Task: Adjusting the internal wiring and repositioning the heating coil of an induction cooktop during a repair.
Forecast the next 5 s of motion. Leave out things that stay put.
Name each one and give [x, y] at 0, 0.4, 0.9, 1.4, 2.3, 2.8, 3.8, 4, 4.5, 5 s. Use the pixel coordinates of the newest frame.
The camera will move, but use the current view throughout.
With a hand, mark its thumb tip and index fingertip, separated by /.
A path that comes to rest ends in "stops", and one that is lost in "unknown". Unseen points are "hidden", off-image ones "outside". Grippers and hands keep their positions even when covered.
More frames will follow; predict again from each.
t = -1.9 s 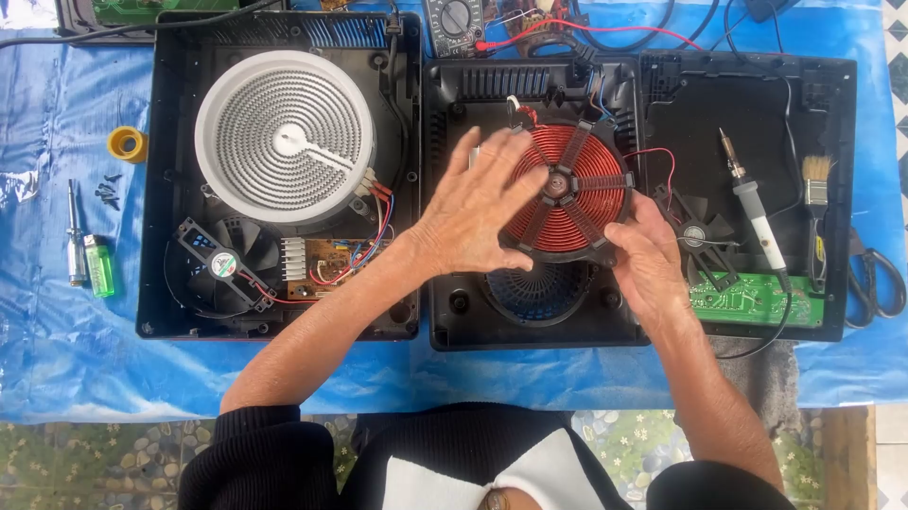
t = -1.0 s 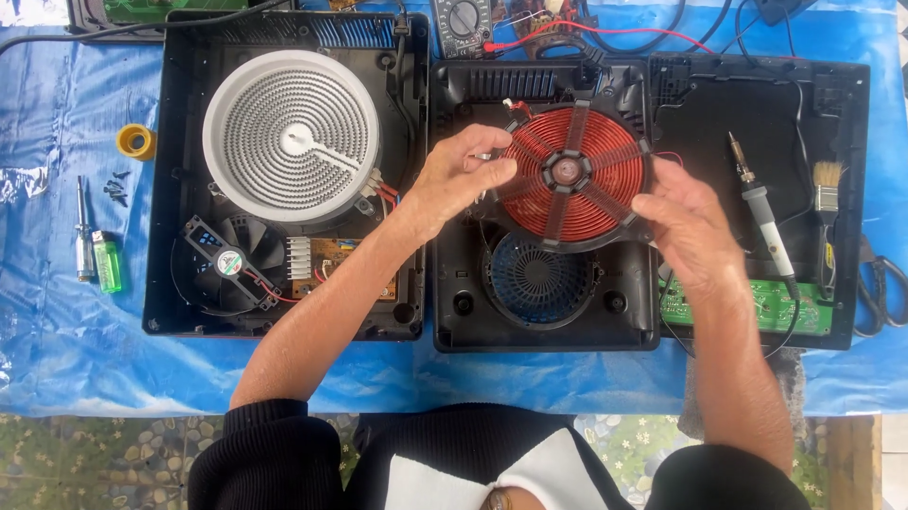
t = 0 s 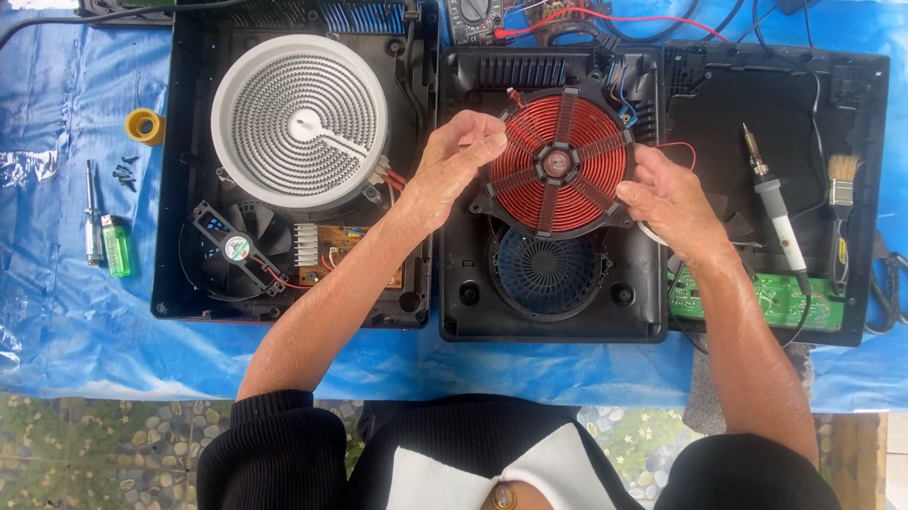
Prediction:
red copper induction coil in black frame: [556, 164] [552, 165] [548, 174] [541, 177] [537, 169] [536, 169] [567, 130] [569, 124] [561, 122] [565, 135]
left hand: [505, 134]/[503, 131] [509, 145]/[500, 127] [512, 161]/[500, 133] [509, 161]/[497, 136] [495, 152]/[493, 131] [504, 157]/[504, 137] [518, 131]/[513, 114] [509, 127]/[520, 124] [503, 131]/[516, 134] [521, 167]/[519, 138]
right hand: [611, 189]/[615, 149] [608, 189]/[621, 137] [593, 199]/[621, 156] [552, 264]/[593, 174] [555, 251]/[586, 167] [555, 250]/[598, 159] [618, 203]/[629, 136] [618, 162]/[622, 105] [590, 144]/[612, 84] [624, 182]/[635, 125]

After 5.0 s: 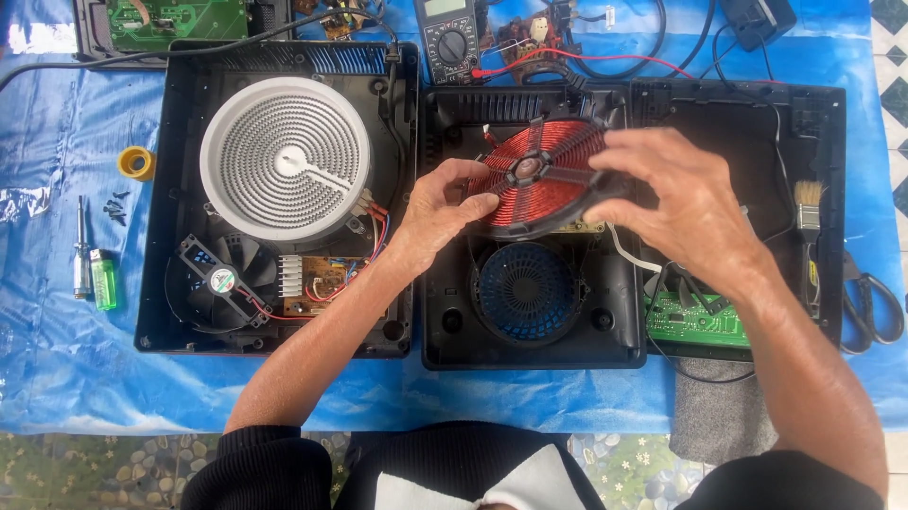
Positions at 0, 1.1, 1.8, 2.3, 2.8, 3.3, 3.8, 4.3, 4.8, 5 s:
red copper induction coil in black frame: [532, 171] [532, 191] [526, 193] [522, 197] [527, 199] [532, 185] stops
left hand: [494, 200]/[492, 173] [454, 182]/[469, 172] [465, 193]/[474, 172] [469, 189]/[480, 160] [494, 217]/[474, 170] [459, 253]/[473, 182] [474, 232]/[475, 178] [469, 241]/[479, 187] stops
right hand: [589, 215]/[595, 162] [574, 248]/[582, 211] [568, 247]/[571, 214] [566, 250]/[563, 227] [589, 252]/[596, 234] [580, 252]/[593, 248] [583, 244]/[593, 223] [587, 244]/[594, 233] [588, 245]/[604, 249] [599, 237]/[608, 240]

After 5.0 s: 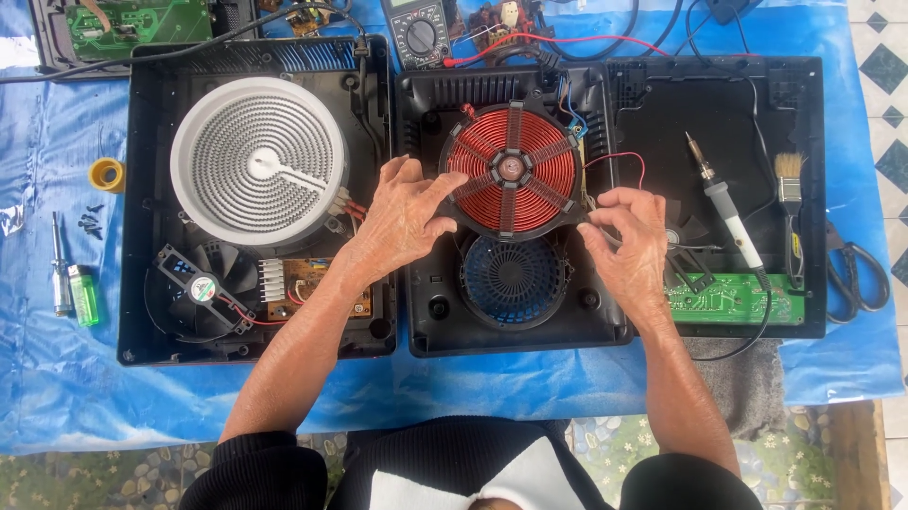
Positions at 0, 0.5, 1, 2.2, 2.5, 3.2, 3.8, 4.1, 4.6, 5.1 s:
left hand: [456, 229]/[461, 182] [455, 229]/[463, 176] [440, 224]/[451, 193] [448, 223]/[450, 202] [464, 216]/[455, 194] [476, 190]/[460, 144] [463, 186]/[457, 151] [460, 178]/[459, 146] [459, 181]/[454, 148] [450, 181]/[444, 145]
right hand: [581, 223]/[590, 226] [572, 222]/[584, 215] [567, 223]/[584, 218] [566, 217]/[584, 217] [570, 215]/[583, 213] [569, 217]/[585, 218] [564, 220]/[582, 208] [561, 228]/[582, 210] [558, 229]/[581, 209] [559, 228]/[577, 204]

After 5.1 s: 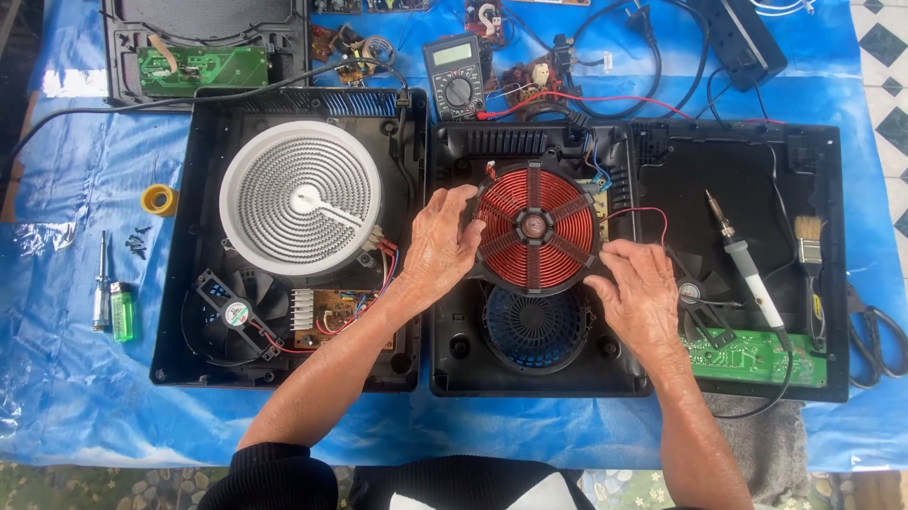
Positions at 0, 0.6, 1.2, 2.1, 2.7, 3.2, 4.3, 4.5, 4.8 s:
red copper induction coil in black frame: [533, 227] [557, 226] [550, 214] [566, 219] [567, 198] [564, 199] [555, 189] [559, 194] [546, 206]
left hand: [479, 226]/[476, 193] [495, 224]/[491, 190] [466, 187]/[475, 163] [502, 174]/[503, 179] [483, 165]/[495, 173] [490, 161]/[498, 166] [552, 209]/[547, 197] [553, 224]/[558, 196] [544, 236]/[552, 222]
right hand: [582, 277]/[601, 254] [564, 287]/[582, 231] [606, 223]/[588, 223] [615, 242]/[599, 233] [641, 190]/[611, 194] [627, 194]/[620, 192] [618, 217]/[673, 218] [563, 259]/[570, 245] [549, 236]/[545, 247]

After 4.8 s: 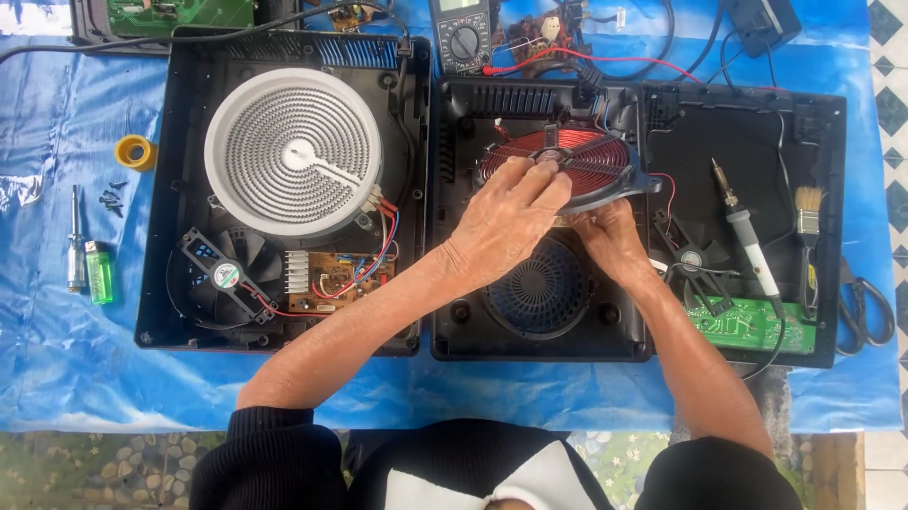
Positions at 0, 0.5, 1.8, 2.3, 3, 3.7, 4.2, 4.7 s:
red copper induction coil in black frame: [556, 166] [548, 169] [562, 95] [551, 53] [611, 84] [599, 85] [606, 65] [631, 83]
left hand: [552, 197]/[562, 182] [548, 208]/[556, 193] [530, 127]/[524, 116] [527, 49]/[519, 58] [589, 138]/[599, 107] [521, 71]/outside [560, 87]/[543, 79] [565, 131]/[560, 134]
right hand: [555, 199]/[550, 210] [554, 200]/[552, 196] [593, 159]/[592, 149] [597, 124]/[593, 104] [609, 39]/[604, 66] [653, 74]/[645, 15] [633, 65]/[636, 27] [688, 73]/[669, 38]

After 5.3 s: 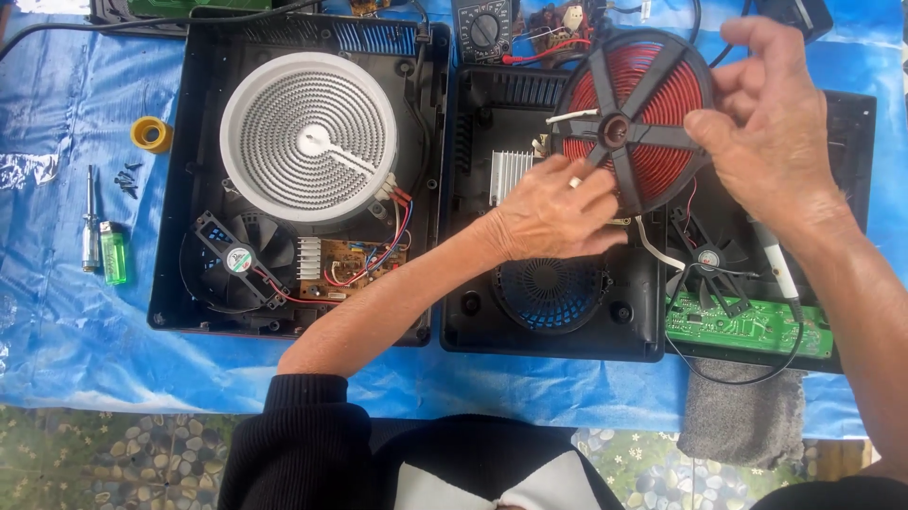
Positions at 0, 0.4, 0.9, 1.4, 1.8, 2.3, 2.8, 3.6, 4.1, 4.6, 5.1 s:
red copper induction coil in black frame: [630, 125] [622, 90] [602, 59] [605, 56] [633, 97] [602, 141] [575, 142] [580, 151] [575, 142] [561, 147] [564, 139]
left hand: [632, 237]/[602, 202] [528, 96]/[549, 92] [541, 89]/[542, 36] [556, 76]/[533, 74] [547, 119]/[551, 140] [542, 162]/[547, 195] [537, 242]/[545, 121] [514, 133]/[514, 108] [532, 94]/[513, 132] [571, 260]/[604, 140] [544, 184]/[599, 137]
right hand: [696, 119]/[726, 36] [698, 52]/[691, 21] [654, 21]/[649, 16] [657, 10]/[619, 17] [715, 36]/[730, 39] [669, 140]/[682, 99] [635, 149]/[644, 104] [645, 163]/[638, 117] [693, 118]/[644, 117] [629, 137]/[620, 111] [570, 196]/[581, 176]

